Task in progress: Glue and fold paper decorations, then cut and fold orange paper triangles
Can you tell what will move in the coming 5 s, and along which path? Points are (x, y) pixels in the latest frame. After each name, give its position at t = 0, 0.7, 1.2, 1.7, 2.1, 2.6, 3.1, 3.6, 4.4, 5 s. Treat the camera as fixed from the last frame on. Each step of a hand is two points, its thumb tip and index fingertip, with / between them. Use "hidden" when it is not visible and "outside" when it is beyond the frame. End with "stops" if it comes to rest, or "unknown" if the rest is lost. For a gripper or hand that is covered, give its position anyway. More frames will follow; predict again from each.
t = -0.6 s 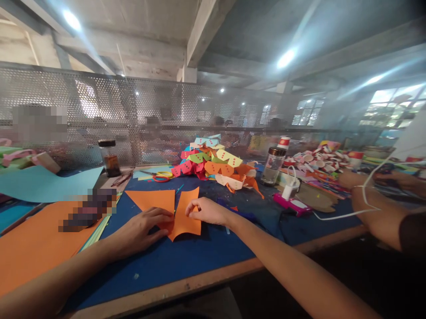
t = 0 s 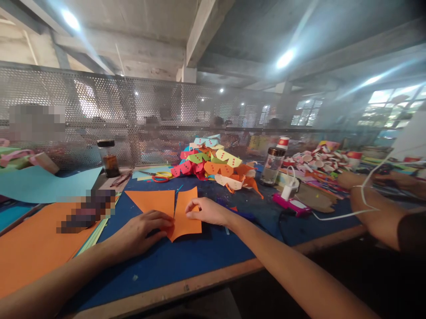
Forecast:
orange paper triangle: (156, 202) (156, 202) (156, 202) (157, 202) (156, 203) (156, 203) (155, 203) (156, 203) (154, 201) (146, 195)
orange paper strip: (187, 215) (187, 215) (187, 216) (187, 215) (188, 216) (188, 216) (188, 217) (189, 217) (187, 215) (175, 212)
left hand: (165, 231)/(174, 229) (164, 232)/(174, 231) (165, 233)/(175, 232) (163, 238)/(175, 236) (163, 239)/(176, 238) (160, 242)/(174, 241) (159, 244)/(173, 242) (159, 245)/(172, 243) (165, 236)/(173, 219) (162, 216)/(164, 203)
right hand: (187, 215)/(185, 213) (186, 215)/(185, 214) (191, 223)/(187, 223) (188, 220)/(186, 220) (191, 226)/(186, 226) (188, 226)/(185, 224) (190, 229)/(187, 228) (193, 232)/(187, 230) (189, 221)/(183, 222) (196, 195)/(184, 192)

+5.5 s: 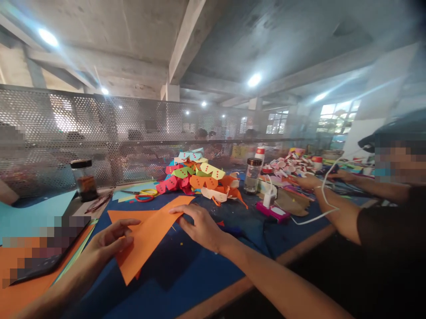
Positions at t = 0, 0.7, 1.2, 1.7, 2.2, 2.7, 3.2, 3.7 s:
orange paper triangle: (128, 218) (133, 217) (135, 212) (135, 212) (137, 217) stops
orange paper strip: (152, 234) (156, 223) (166, 208) (163, 206) (165, 208) (168, 202) (168, 194) (168, 187)
left hand: (136, 233)/(138, 222) (134, 226)/(134, 223) (129, 235)/(139, 229) (134, 245)/(146, 230) (134, 250)/(145, 242) (133, 245)/(140, 251) (138, 245)/(146, 246) (134, 244)/(145, 240)
right hand: (179, 218)/(168, 213) (180, 216)/(172, 216) (190, 208)/(180, 205) (190, 205)/(180, 202) (188, 207)/(179, 205) (189, 205)/(179, 199) unknown

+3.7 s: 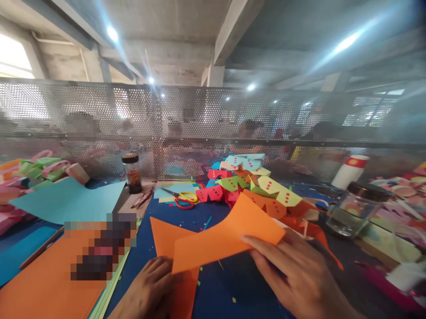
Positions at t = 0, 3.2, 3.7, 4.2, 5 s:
orange paper triangle: (174, 244) hidden (179, 256) (178, 262) hidden
orange paper strip: (228, 236) (168, 190) (184, 209) stops
right hand: (255, 244)/(241, 235) (177, 194)/(177, 188) (187, 196)/(182, 191) (225, 254)/(215, 249) (227, 251)/(221, 240)

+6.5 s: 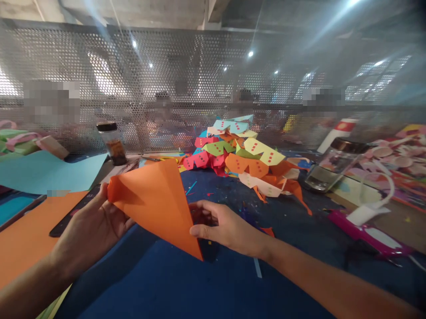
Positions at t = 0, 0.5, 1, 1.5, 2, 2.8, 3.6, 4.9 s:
orange paper triangle: (158, 203) (166, 207) (171, 230) (173, 233) (172, 227) (166, 227) (146, 300) (161, 301)
left hand: (113, 186)/(132, 178) (145, 214)/(147, 211) (155, 223)/(163, 214) (158, 229)/(168, 213) (159, 230)/(158, 239) (149, 217)/(145, 225) (153, 243)/(139, 253) (145, 250)/(158, 256)
right hand: (189, 231)/(185, 215) (190, 225)/(195, 227) (191, 211)/(196, 217) (195, 207)/(202, 215) (198, 203)/(205, 213) (198, 206)/(207, 224) (153, 235)/(157, 234) (173, 244)/(172, 245)

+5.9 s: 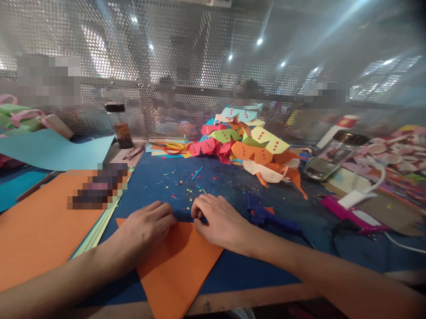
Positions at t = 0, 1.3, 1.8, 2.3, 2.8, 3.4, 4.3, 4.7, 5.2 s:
orange paper triangle: (176, 264) (175, 264) (172, 264) (171, 262) (171, 260) (171, 259) (179, 258) (180, 251) (179, 219)
left hand: (170, 223)/(172, 231) (175, 217)/(174, 220) (168, 216)/(174, 215) (148, 215)/(153, 212) (128, 215)/(135, 212) (115, 217)/(127, 211) (139, 226)/(144, 223) (140, 226)/(142, 222) (140, 187)/(142, 182)
right hand: (200, 219)/(196, 218) (225, 222)/(210, 219) (225, 222)/(209, 219) (225, 221)/(210, 219) (226, 221)/(210, 218) (227, 222)/(210, 220) (237, 222)/(214, 224) (226, 234)/(218, 225) (220, 200)/(227, 205)

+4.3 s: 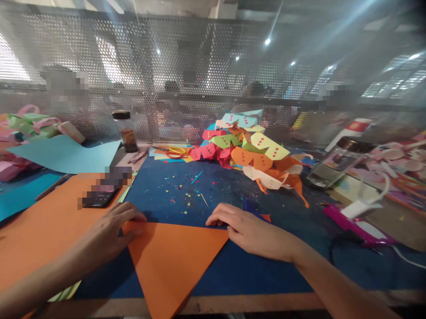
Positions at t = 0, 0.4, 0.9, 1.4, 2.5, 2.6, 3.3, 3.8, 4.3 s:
orange paper triangle: (173, 260) (175, 253) (174, 223) (175, 208) (182, 204) (182, 206) (163, 152) (167, 188) (169, 189)
left hand: (139, 227)/(143, 225) (139, 228)/(141, 224) (139, 191)/(142, 186) (150, 207)/(150, 218) (158, 196)/(159, 200) (157, 196)/(161, 198) (153, 189)/(161, 182) (158, 191)/(162, 195) (159, 192)/(166, 200)
right hand: (231, 227)/(208, 229) (219, 239)/(212, 229) (215, 205)/(221, 211) (213, 199)/(221, 205) (222, 194)/(223, 204) (225, 193)/(222, 196) (215, 163)/(202, 158) (183, 169)/(180, 170) (172, 154)/(174, 150)

